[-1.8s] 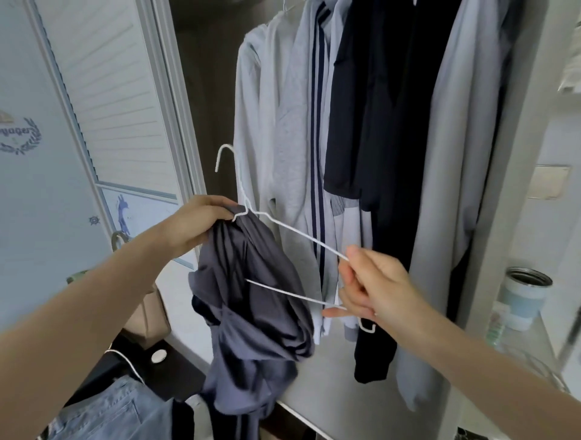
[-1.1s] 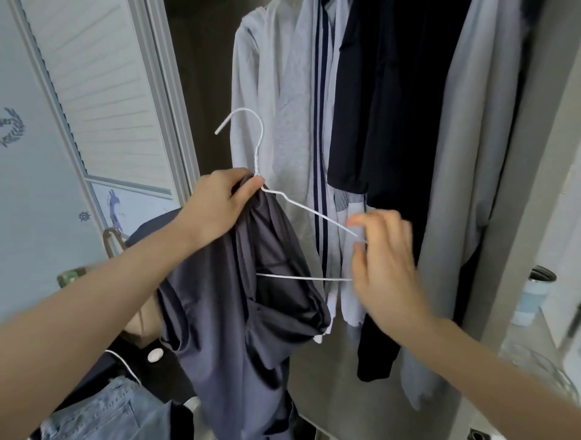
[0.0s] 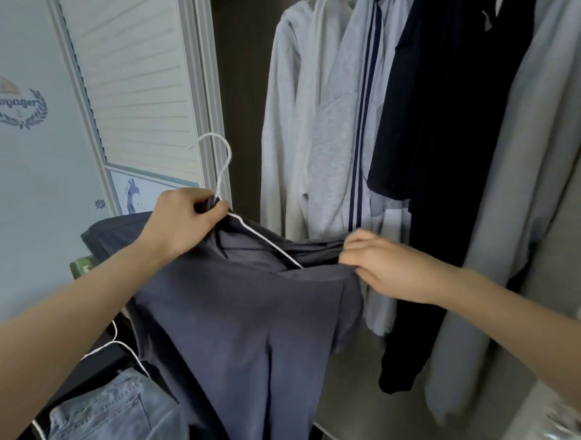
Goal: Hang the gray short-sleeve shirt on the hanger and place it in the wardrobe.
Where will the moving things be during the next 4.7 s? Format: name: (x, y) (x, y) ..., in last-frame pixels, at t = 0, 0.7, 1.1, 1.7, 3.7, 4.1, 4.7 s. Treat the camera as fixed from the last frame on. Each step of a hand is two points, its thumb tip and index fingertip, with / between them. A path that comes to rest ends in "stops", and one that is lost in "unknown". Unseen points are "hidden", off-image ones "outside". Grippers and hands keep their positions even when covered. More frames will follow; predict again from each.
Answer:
gray short-sleeve shirt: (243, 331) (261, 318) (242, 301) (246, 303) (229, 140) (256, 139) (264, 81)
white wire hanger: (229, 213) (224, 194) (219, 166) (218, 178) outside outside outside
left hand: (224, 198)/(194, 215) (237, 184)/(206, 204) (204, 175)/(212, 185) (191, 198)/(197, 214) (206, 67)/(238, 84) (249, 113)/(229, 65) (258, 113)/(262, 108)
right hand: (355, 265)/(347, 275) (311, 220)/(313, 230) (296, 187)/(286, 198) (295, 186)/(278, 167) outside/(232, 0) outside outside

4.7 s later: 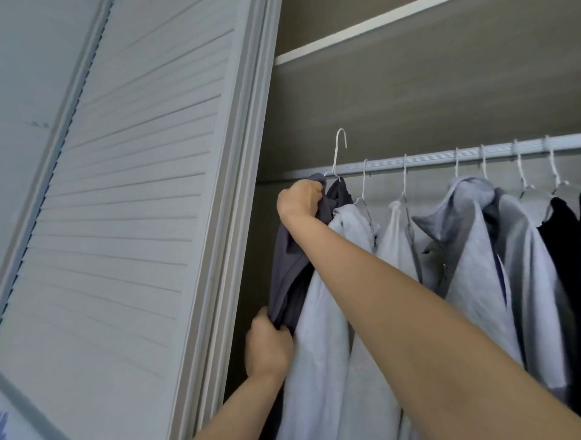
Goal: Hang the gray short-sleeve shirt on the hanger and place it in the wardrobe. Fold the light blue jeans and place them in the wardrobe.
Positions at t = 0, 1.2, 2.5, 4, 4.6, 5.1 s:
gray short-sleeve shirt: (290, 281) (275, 362) outside hidden hidden hidden
white wire hanger: (334, 174) (338, 202) hidden hidden hidden hidden
left hand: (278, 327)/(287, 322) (278, 398)/(269, 371) unknown
right hand: (292, 192)/(314, 188) (267, 302)/(275, 256) unknown

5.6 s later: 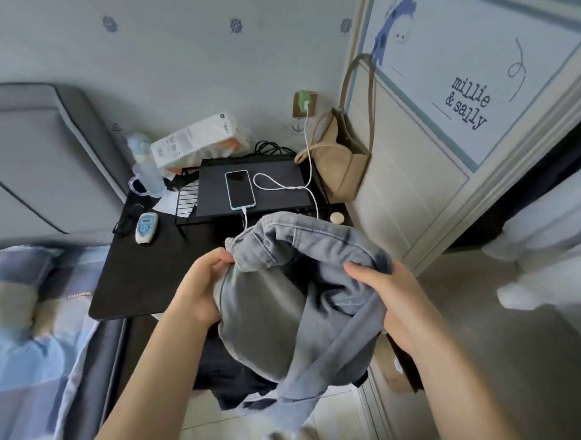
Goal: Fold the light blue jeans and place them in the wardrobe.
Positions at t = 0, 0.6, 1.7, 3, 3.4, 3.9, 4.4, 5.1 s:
light blue jeans: (300, 313) outside outside outside outside outside outside outside
left hand: (240, 261)/(251, 265) outside unknown
right hand: (346, 258)/(349, 256) (196, 324)/(176, 323) outside outside outside outside outside outside

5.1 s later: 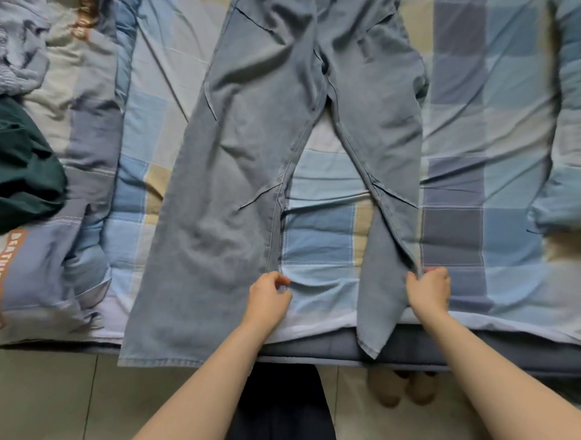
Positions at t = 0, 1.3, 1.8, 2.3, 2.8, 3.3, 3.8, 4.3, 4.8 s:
light blue jeans: (304, 136) (345, 136) (321, 134) (316, 129) (313, 143) (311, 127) (309, 98) (298, 91) (304, 103)
left hand: (284, 293)/(289, 284) (320, 301)/(324, 297) (306, 333)/(312, 333) (299, 180)/(292, 175) (308, 156)/(306, 161) (249, 51)/(229, 48) (230, 38)/(228, 37) (218, 31)/(214, 31) (189, 31)/(182, 37)
right hand: (410, 275)/(427, 276) (436, 321)/(441, 329) (433, 372)/(438, 373) (336, 170)/(342, 165) (312, 123)/(322, 136) (299, 0)/(305, 7) outside outside (382, 29)/(408, 37)

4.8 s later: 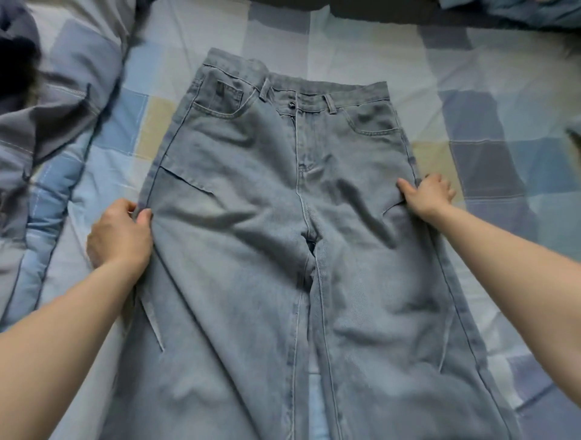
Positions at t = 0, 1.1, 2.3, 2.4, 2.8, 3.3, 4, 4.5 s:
light blue jeans: (309, 281) (260, 269) (249, 295) (249, 304) (237, 364) outside outside outside
left hand: (144, 209)/(136, 215) (209, 148)/(244, 170) (167, 221)/(162, 220) (182, 233)/(168, 234) (154, 314)/(143, 315) outside outside outside
right hand: (398, 180)/(428, 184) (230, 99)/(231, 107) (348, 165)/(353, 182) (351, 193)/(347, 215) (363, 258)/(366, 271) outside unknown

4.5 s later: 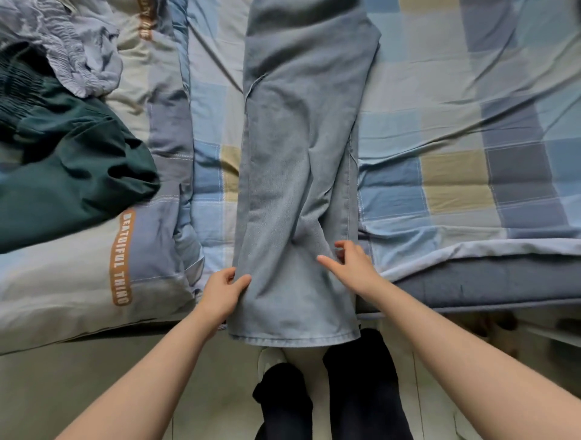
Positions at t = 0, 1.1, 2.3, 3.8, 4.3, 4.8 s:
light blue jeans: (300, 136) (300, 147) (315, 133) (312, 92) (310, 89) (310, 82)
left hand: (248, 278)/(252, 278) (235, 306)/(232, 311) (256, 229)/(249, 226) (260, 72)/(244, 93) (255, 15)/(253, 13) outside
right hand: (317, 258)/(338, 246) (330, 314)/(334, 306) (364, 202)/(367, 206) (373, 23)/(380, 19) (378, 38)/(379, 32) outside

